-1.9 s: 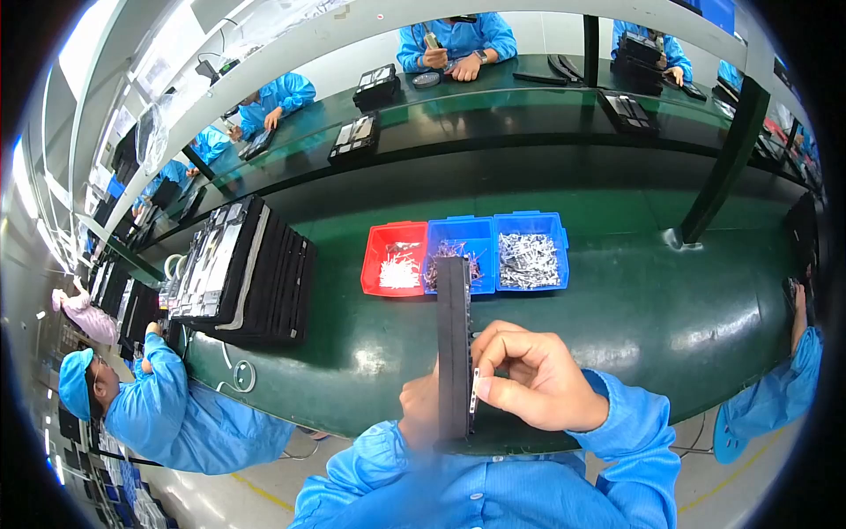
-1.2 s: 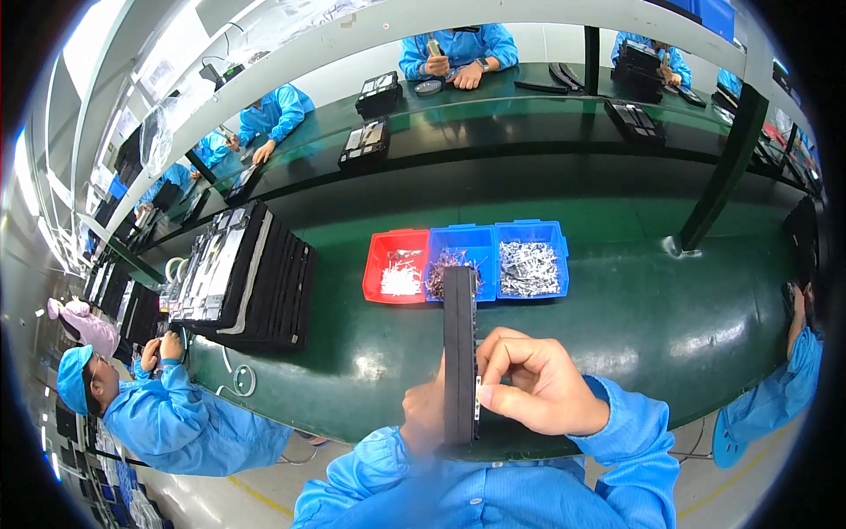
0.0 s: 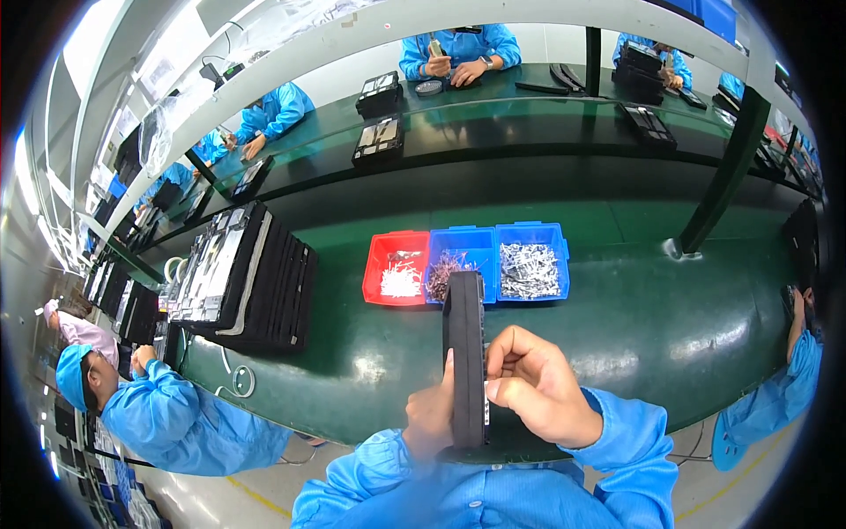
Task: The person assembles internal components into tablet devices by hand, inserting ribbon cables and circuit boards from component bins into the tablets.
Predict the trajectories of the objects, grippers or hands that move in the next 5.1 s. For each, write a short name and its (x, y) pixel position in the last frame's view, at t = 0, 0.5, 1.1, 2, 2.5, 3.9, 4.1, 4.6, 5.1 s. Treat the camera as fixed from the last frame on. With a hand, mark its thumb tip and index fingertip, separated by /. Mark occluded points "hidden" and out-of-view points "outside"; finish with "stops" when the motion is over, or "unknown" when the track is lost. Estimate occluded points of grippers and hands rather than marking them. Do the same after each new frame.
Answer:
open black tablet chassis: (467, 358) (465, 356) (473, 358) (505, 397) (496, 412) (545, 396) (555, 394) (705, 329) (710, 315)
left hand: (477, 396)/(454, 353) (477, 394)/(455, 349) (483, 399)/(461, 353) (475, 400)/(490, 366) (493, 366)/(498, 358) (478, 466)/(488, 398) (492, 467)/(498, 401) (509, 427)/(522, 385) (508, 413)/(519, 394)
right hand: (486, 390)/(491, 377) (489, 408)/(492, 362) (499, 386)/(495, 345) (544, 392)/(526, 387) (513, 446)/(493, 436) (584, 397)/(584, 385) (592, 394)/(594, 379) (724, 315)/(723, 308) (726, 297)/(733, 289)

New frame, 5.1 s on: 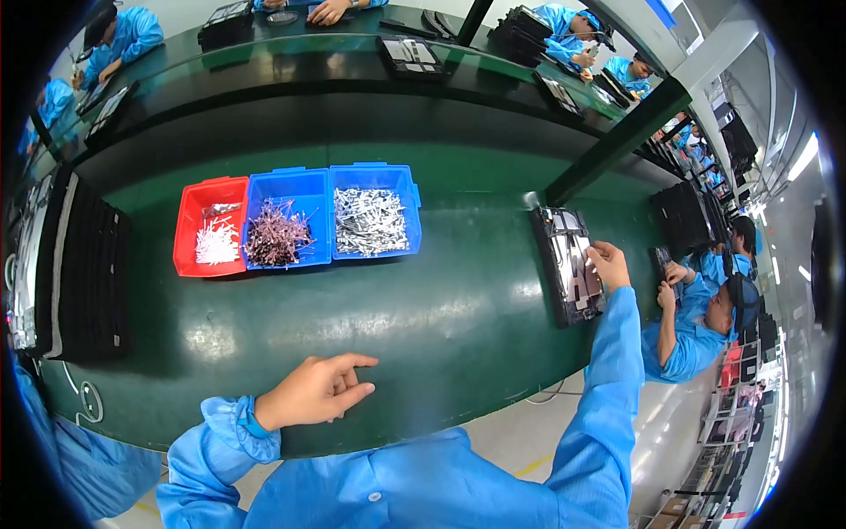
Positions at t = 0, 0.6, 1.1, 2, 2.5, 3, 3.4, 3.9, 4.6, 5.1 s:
open black tablet chassis: (570, 264) (556, 248) (564, 258) stops
thin pink button strip: hidden hidden hidden hidden (236, 261) (316, 305) (338, 325) (340, 323) (333, 323) (341, 330)
left hand: (369, 392)/(375, 366) (365, 371)/(370, 359) (302, 297)/(294, 291) (237, 268)/(231, 267) (233, 271)/(229, 263) (298, 308)/(306, 299) (326, 330)/(335, 318) (320, 324)/(328, 314) (316, 319)/(324, 312) (332, 336)/(340, 318)
right hand: (588, 249)/(594, 242) (540, 275)/(581, 231) (469, 233)/(473, 232) (463, 209)/(463, 214) (463, 213)/(462, 218) (399, 265)/(404, 261) (349, 334)/(346, 326) (359, 334)/(358, 331) (353, 338)/(354, 328) (350, 336)/(350, 326)

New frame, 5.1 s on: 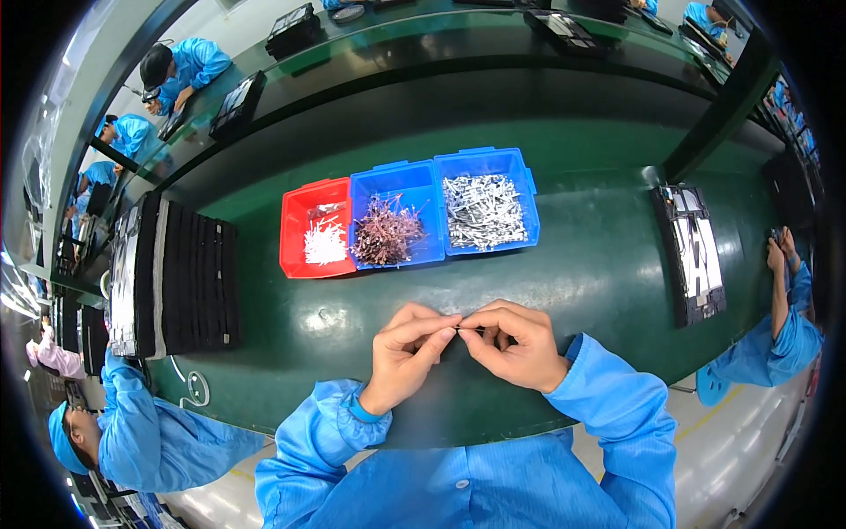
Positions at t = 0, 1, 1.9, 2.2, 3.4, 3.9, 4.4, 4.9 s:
thin pink button strip: (457, 328) (463, 330) (456, 330) (453, 330) (457, 332) (444, 316) (471, 325) (461, 321)
left hand: (448, 333)/(457, 316) (453, 337)/(460, 316) (452, 335)/(450, 331) (444, 335)/(442, 333) (448, 333)/(452, 325) (426, 317)/(427, 312) (460, 324)/(459, 321) (449, 321)/(448, 318)
right hand: (467, 335)/(467, 325) (467, 335)/(473, 330) (466, 339)/(468, 330) (465, 339)/(466, 331) (468, 340)/(472, 336) (526, 254)/(534, 259) (578, 161)/(576, 168) (641, 112)/(635, 116)

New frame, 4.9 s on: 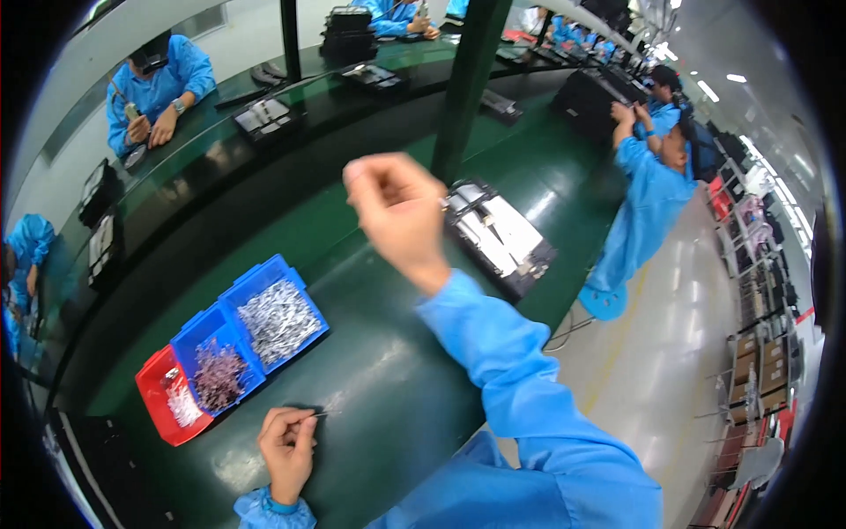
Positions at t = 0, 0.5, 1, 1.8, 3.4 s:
right hand: (354, 168)/(353, 175) (592, 253)/(582, 237) (578, 256)/(567, 234) (568, 260)/(558, 231) (326, 201)/(323, 190)

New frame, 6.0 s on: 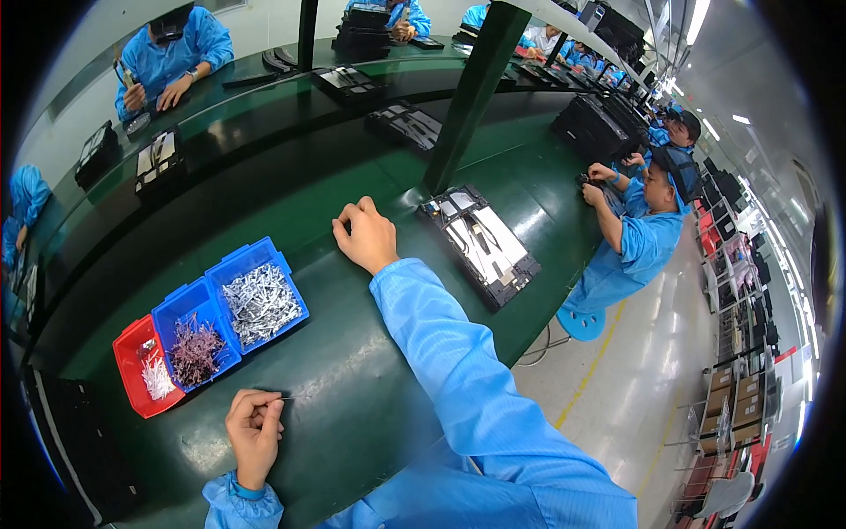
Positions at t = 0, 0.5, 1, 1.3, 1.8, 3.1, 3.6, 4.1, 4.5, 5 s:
open black tablet chassis: (407, 128) (407, 128) (407, 128) (407, 128) (370, 138) (376, 399) (340, 436) (329, 447) (329, 447) (354, 439)
thin pink button strip: (290, 398) (289, 398) (290, 398) (291, 397) (297, 395) (364, 388) (341, 435) (293, 456) (297, 454) (300, 426)
left hand: (278, 402)/(277, 400) (278, 401)/(277, 400) (279, 402)/(278, 401) (279, 401)/(278, 399) (288, 400)/(287, 395) (360, 402)/(359, 393) (336, 444)/(332, 436) (291, 459)/(284, 454) (293, 458)/(288, 456) (304, 445)/(283, 413)

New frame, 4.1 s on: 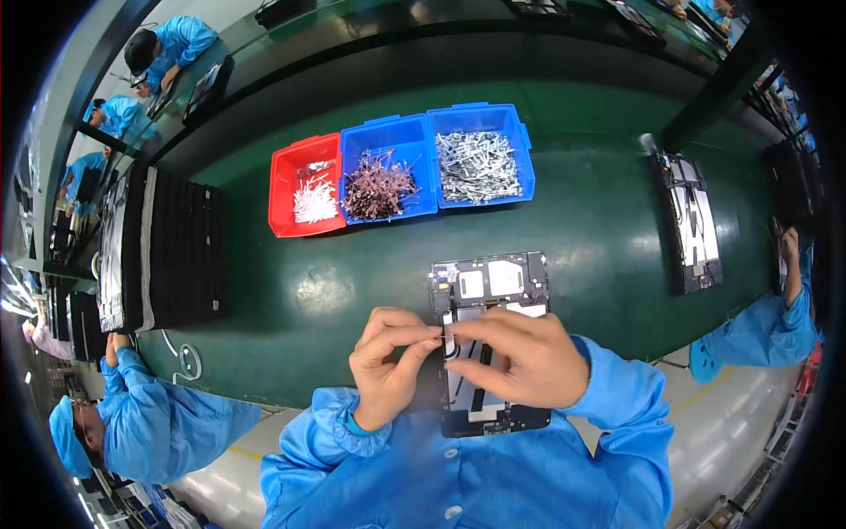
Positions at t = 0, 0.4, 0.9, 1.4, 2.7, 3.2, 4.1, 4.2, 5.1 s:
thin pink button strip: (443, 336) (445, 335) (460, 307) (457, 309) (452, 309) (453, 312) hidden hidden hidden
left hand: (433, 337)/(432, 329) (432, 337)/(431, 333) (448, 328)/(445, 286) (444, 310)/(442, 307) (442, 311)/(436, 310) (444, 313)/(438, 311) (460, 312)/(453, 304) (460, 311)/(452, 303) (440, 270)/(433, 281)
right hand: (462, 362)/(462, 326) (463, 343)/(459, 334) (471, 314)/(472, 307) (478, 318)/(474, 312) (471, 322)/(477, 317) (475, 323)/(477, 319) (489, 285)/(497, 280) (531, 247)/(538, 245) (489, 182)/(493, 175)

